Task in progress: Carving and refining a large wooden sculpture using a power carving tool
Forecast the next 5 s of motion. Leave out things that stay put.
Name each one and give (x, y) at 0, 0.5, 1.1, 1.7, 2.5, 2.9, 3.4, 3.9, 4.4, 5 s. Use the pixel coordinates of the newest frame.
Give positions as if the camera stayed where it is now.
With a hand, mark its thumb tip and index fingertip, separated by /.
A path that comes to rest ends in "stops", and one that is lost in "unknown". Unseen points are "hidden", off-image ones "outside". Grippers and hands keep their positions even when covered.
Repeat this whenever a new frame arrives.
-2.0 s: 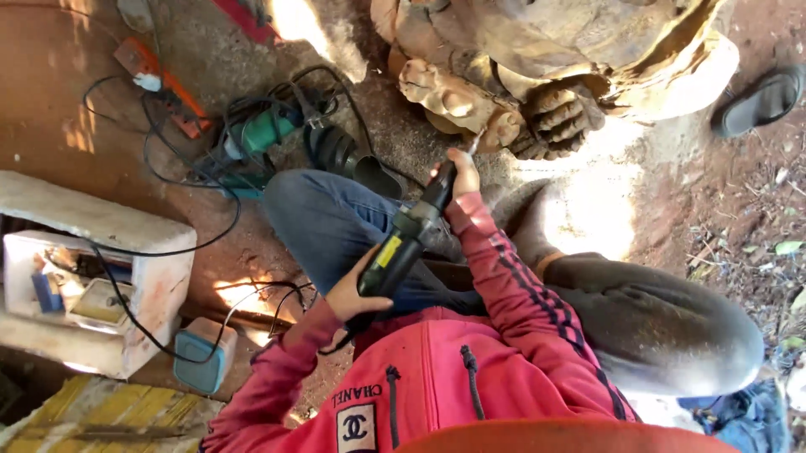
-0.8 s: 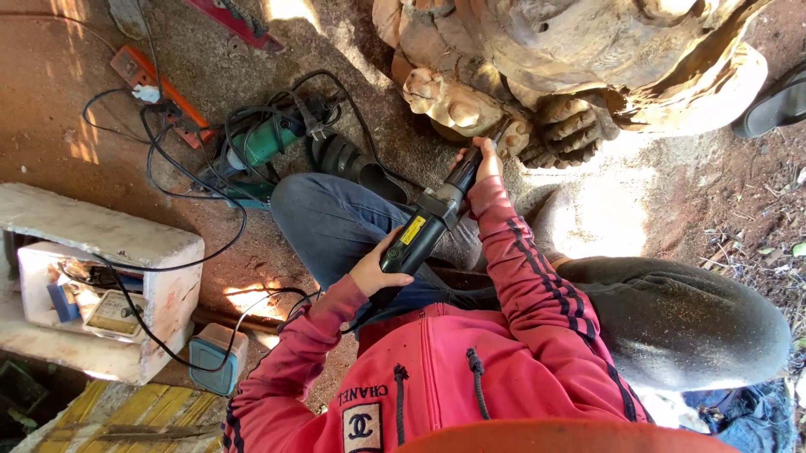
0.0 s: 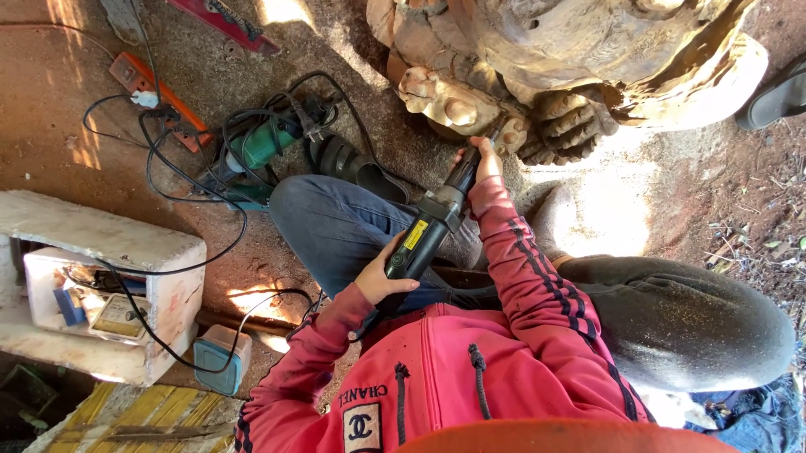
black power carving tool: (436, 214) (429, 226) (430, 228) (428, 238) (429, 236) (427, 235) (426, 235) (421, 240) (419, 240) (425, 237)
left hand: (425, 289)/(410, 231) (418, 303)/(401, 246) (419, 306)/(403, 249) (418, 315)/(401, 259) (422, 313)/(405, 256) (421, 311)/(403, 254) (420, 312)/(402, 255) (417, 316)/(397, 259) (414, 315)/(394, 260) (420, 313)/(400, 257)
right hand: (476, 138)/(473, 141) (464, 152)/(464, 157) (463, 155)/(466, 159) (460, 168)/(464, 169) (461, 162)/(465, 161) (456, 158)/(460, 155) stops

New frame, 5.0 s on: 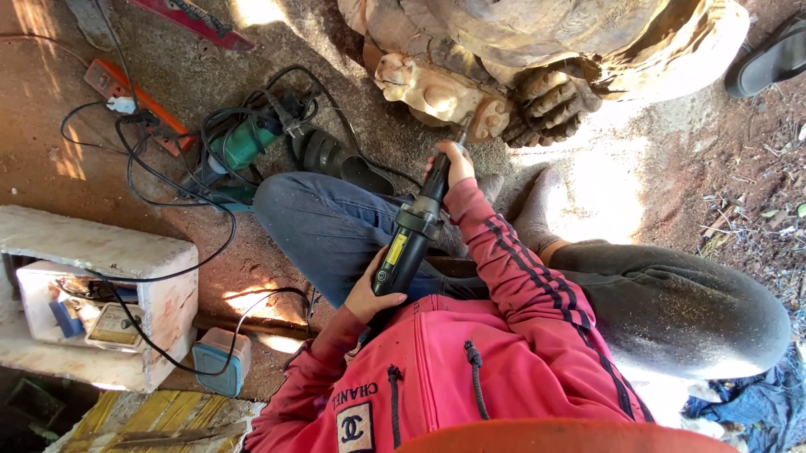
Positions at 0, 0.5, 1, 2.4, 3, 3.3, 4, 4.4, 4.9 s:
black power carving tool: (417, 224) (424, 219) (429, 217) (427, 215) (427, 214) (431, 211) (427, 214) (425, 217) (422, 224)
left hand: (413, 301)/(392, 245) (419, 296)/(398, 241) (421, 297)/(401, 239) (421, 292)/(399, 237) (422, 290)/(399, 236) (425, 288)/(402, 233) (418, 292)/(396, 238) (420, 294)/(397, 239) (419, 302)/(396, 244)
right hand: (440, 144)/(446, 143) (451, 142)/(454, 142) (459, 140)/(464, 139) (455, 134)/(459, 136) (456, 133)/(456, 135) (462, 130)/(462, 134) (453, 134)/(459, 134) (456, 136)/(461, 136) (449, 145)/(456, 146)

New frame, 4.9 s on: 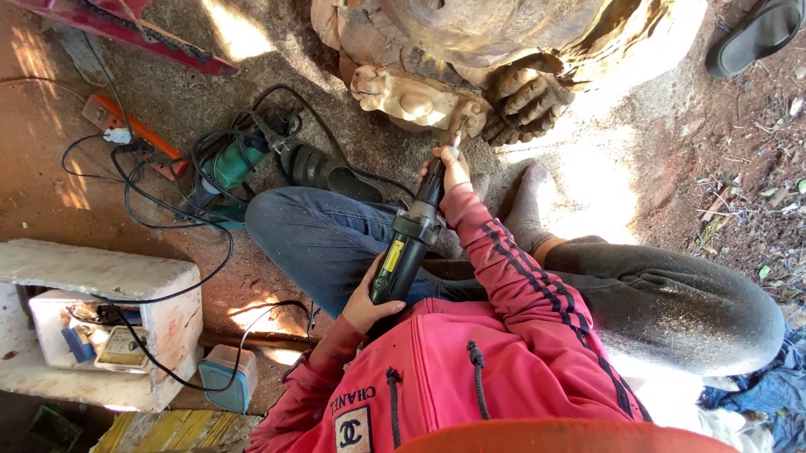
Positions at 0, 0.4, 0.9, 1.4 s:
left hand: (415, 307)/(390, 252) (412, 314)/(388, 258) (411, 313)/(385, 258) (398, 313)/(384, 259)

